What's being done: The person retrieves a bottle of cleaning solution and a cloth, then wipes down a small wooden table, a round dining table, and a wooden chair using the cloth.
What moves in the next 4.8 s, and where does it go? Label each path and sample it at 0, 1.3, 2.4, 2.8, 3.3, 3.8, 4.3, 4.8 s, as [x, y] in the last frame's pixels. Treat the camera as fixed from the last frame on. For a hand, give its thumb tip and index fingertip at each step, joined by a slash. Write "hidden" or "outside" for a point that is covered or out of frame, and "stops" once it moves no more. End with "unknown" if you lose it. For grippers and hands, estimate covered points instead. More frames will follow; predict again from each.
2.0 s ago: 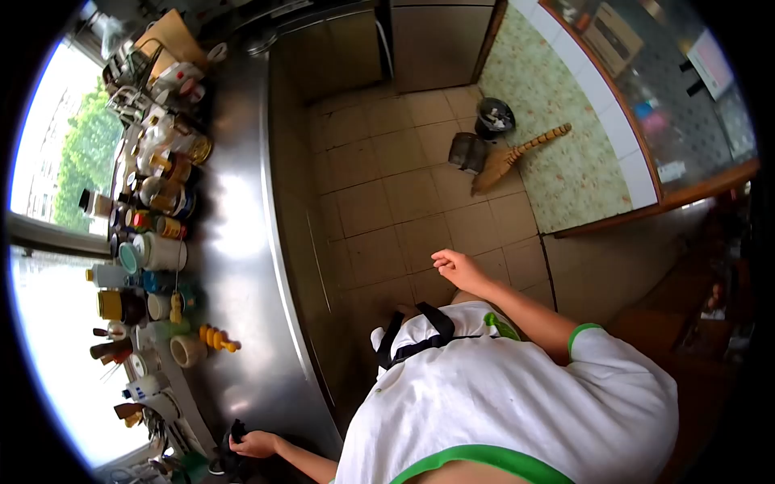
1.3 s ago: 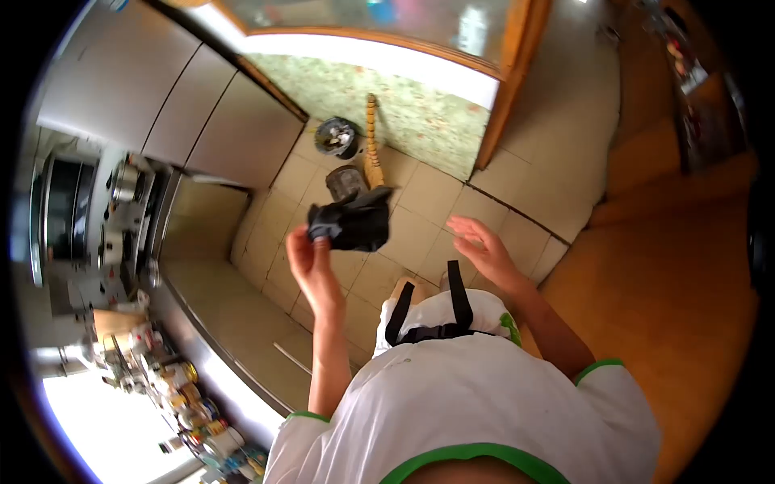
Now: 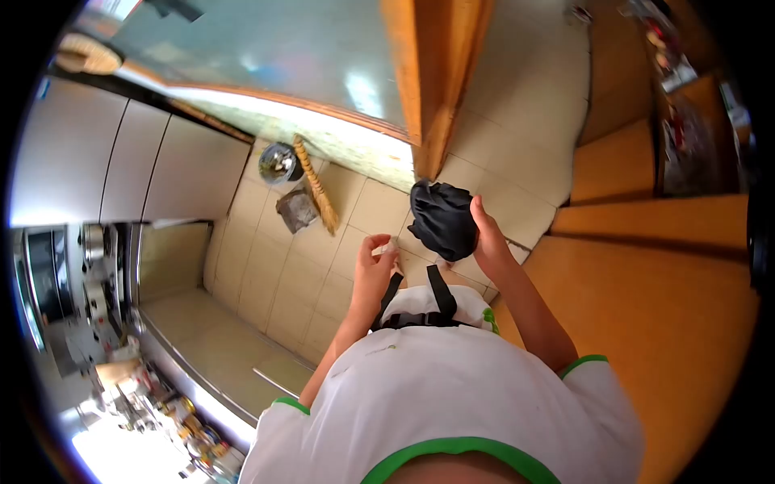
dark gray cloth: [442, 220] [371, 447] [314, 473] [315, 476] [398, 461] [549, 252] [590, 93] [559, 6]
white squeeze bottle with blue cap: outside outside outside outside [446, 436] [537, 183] [549, 67] [522, 2]
left hand: [393, 248]/[390, 238] [416, 429]/[420, 429] outside outside [434, 416]/[460, 403] [522, 205]/[533, 173] [560, 81]/[548, 59] [535, 8]/[515, 1]
right hand: [479, 196]/[445, 204] [369, 449]/[377, 446] [318, 476]/[308, 469] [315, 476]/[312, 473] [385, 460]/[399, 461] [538, 261]/[555, 255] [591, 101]/[593, 94] [572, 7]/[558, 4]

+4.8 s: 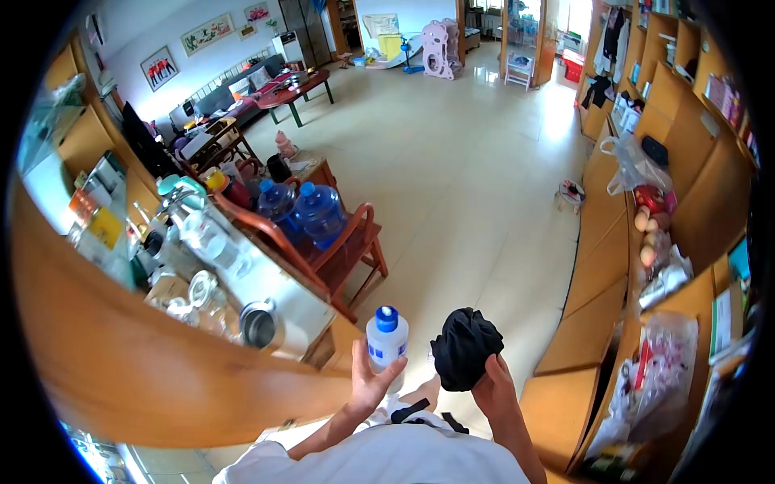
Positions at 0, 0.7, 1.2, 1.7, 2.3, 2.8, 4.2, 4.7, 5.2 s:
dark gray cloth: [465, 348] [516, 154] [433, 86] [410, 73] [327, 62] [322, 62] [231, 98] [205, 113] [196, 137]
white squeeze bottle with blue cap: [386, 346] [460, 110] [394, 84] [368, 55] [312, 66] [298, 55] [212, 109] [204, 116] [205, 108]
left hand: [404, 360]/[380, 339] [470, 135]/[455, 134] [398, 98]/[387, 105] [373, 64]/[364, 68] [314, 74]/[309, 80] [302, 59]/[296, 65] [207, 118]/[210, 122] [206, 127]/[208, 131] [213, 116]/[214, 120]
right hand: [489, 354]/[475, 334] [527, 148]/[519, 149] [439, 79]/[432, 85] [414, 67]/[410, 72] [329, 57]/[325, 63] [324, 58]/[322, 62] [229, 96]/[228, 101] [203, 112]/[203, 116] [200, 135]/[196, 138]

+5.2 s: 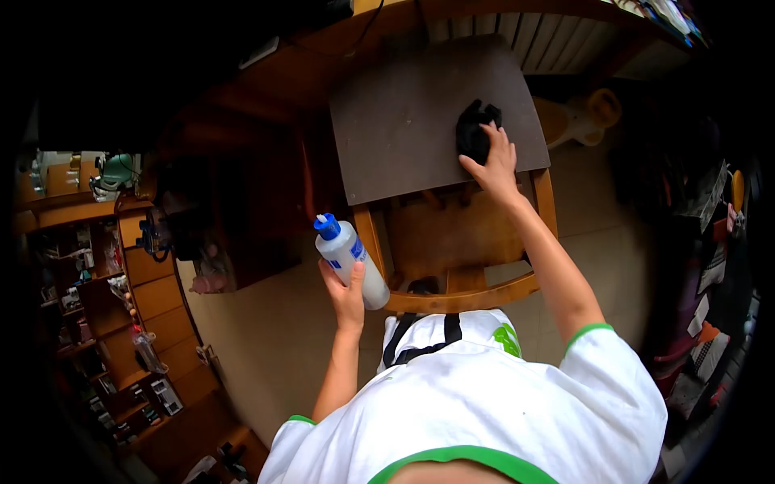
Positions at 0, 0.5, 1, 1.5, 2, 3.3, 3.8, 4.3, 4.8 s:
dark gray cloth: [477, 131] [373, 174] [402, 144] [512, 91] [487, 61] [421, 52] [516, 143] [353, 112] [556, 129]
left hand: [357, 262]/[336, 247] [348, 274]/[326, 257] [346, 272]/[326, 256] [364, 260]/[342, 240] [365, 271]/[342, 255] [364, 262]/[341, 242] [368, 259]/[348, 241] [361, 278]/[339, 265] [358, 271]/[342, 252]
right hand: [468, 154]/[482, 129] [384, 195]/[371, 181] [397, 164]/[388, 147] [513, 115]/[518, 92] [474, 67]/[475, 48] [441, 67]/[429, 52] [518, 168]/[517, 143] [361, 123]/[345, 112] [551, 142]/[555, 124]

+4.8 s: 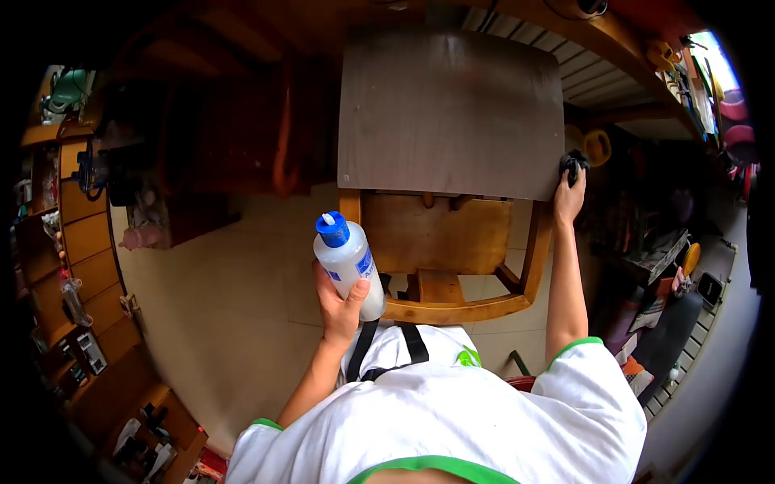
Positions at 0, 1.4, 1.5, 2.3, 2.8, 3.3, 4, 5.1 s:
dark gray cloth: [572, 166] [428, 214] [411, 209] [494, 200] [386, 228] [431, 254] hidden [502, 207]
white squeeze bottle with blue cap: [350, 266] [306, 280] [299, 279] [379, 335] [388, 375] [410, 410] [511, 413] [605, 313]
left hand: [366, 282]/[335, 247] [315, 292]/[291, 260] [309, 292]/[285, 261] [391, 343]/[356, 324] [398, 378]/[366, 371] [416, 415]/[392, 411] [514, 417]/[492, 422] [612, 312]/[590, 328]
right hand: [562, 176]/[571, 161] [415, 246]/[418, 214] [402, 232]/[401, 201] [498, 207]/[501, 186] [397, 243]/[373, 230] [455, 262]/[441, 258] [466, 184]/[462, 174] [522, 214]/[514, 212]

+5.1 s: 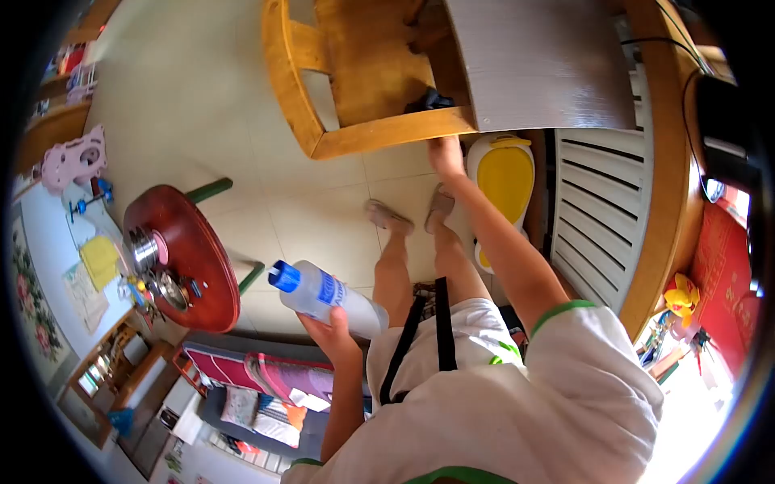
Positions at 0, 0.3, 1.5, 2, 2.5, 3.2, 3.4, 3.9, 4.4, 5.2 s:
dark gray cloth: [430, 103] [388, 218] [392, 122] [294, 48] outside [428, 141] [491, 273] [496, 214] [459, 148] [444, 65]
white squeeze bottle with blue cap: [328, 299] [318, 325] [247, 361] [220, 275] [216, 202] [261, 331] [289, 318] [447, 279] [346, 253] [410, 172]
left hand: [333, 306]/[298, 283] [324, 333]/[296, 313] [244, 368]/[230, 352] [209, 278]/[205, 274] [205, 199]/[200, 206] [262, 340]/[236, 316] [293, 328]/[251, 303] [457, 296]/[427, 244] [357, 273]/[327, 227] [418, 191]/[413, 159]
right hand: [429, 135]/[428, 122] [401, 187]/[395, 177] [382, 163]/[369, 134] [269, 37]/[256, 33] outside [514, 109]/[477, 105] [529, 243]/[510, 246] [512, 209]/[508, 198] [470, 145]/[474, 143] [434, 70]/[434, 57]

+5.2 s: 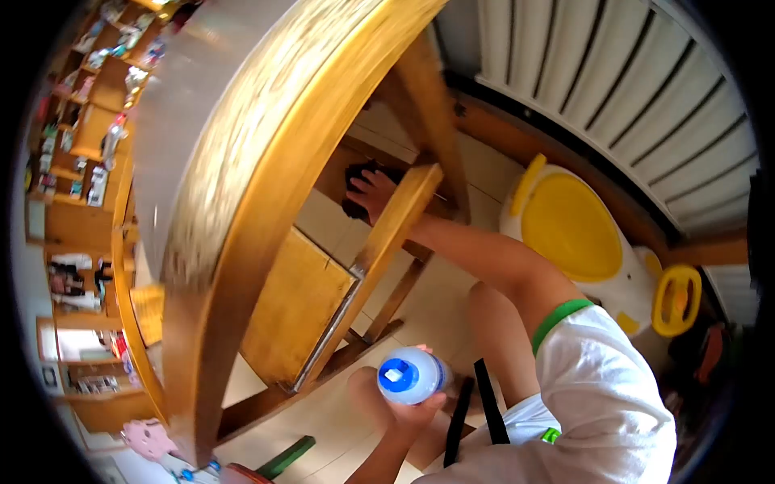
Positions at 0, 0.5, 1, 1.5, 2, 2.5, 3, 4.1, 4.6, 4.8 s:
dark gray cloth: [366, 190] [402, 247] [328, 181] [296, 156] [399, 252] [406, 324] [326, 122] [274, 235] [330, 328] [361, 327]
white squeeze bottle with blue cap: [413, 376] [379, 416] [413, 436] [418, 422] [389, 441] [387, 433] [406, 424] [424, 429] [389, 434] [360, 441]
left hand: [446, 396]/[407, 352] [402, 429]/[367, 412] [414, 440]/[409, 437] [429, 424]/[412, 421] [390, 451]/[386, 439] [388, 445]/[385, 430] [405, 433]/[408, 421] [426, 438]/[423, 424] [386, 440]/[380, 433] [348, 452]/[346, 439]
right hand: [363, 206]/[346, 193] [417, 243]/[395, 241] [343, 176]/[326, 176] [299, 153]/[289, 157] [413, 254]/[395, 262] [422, 316]/[402, 320] [322, 138]/[321, 126] [266, 231]/[256, 230] [353, 325]/[339, 332] [371, 316]/[360, 326]

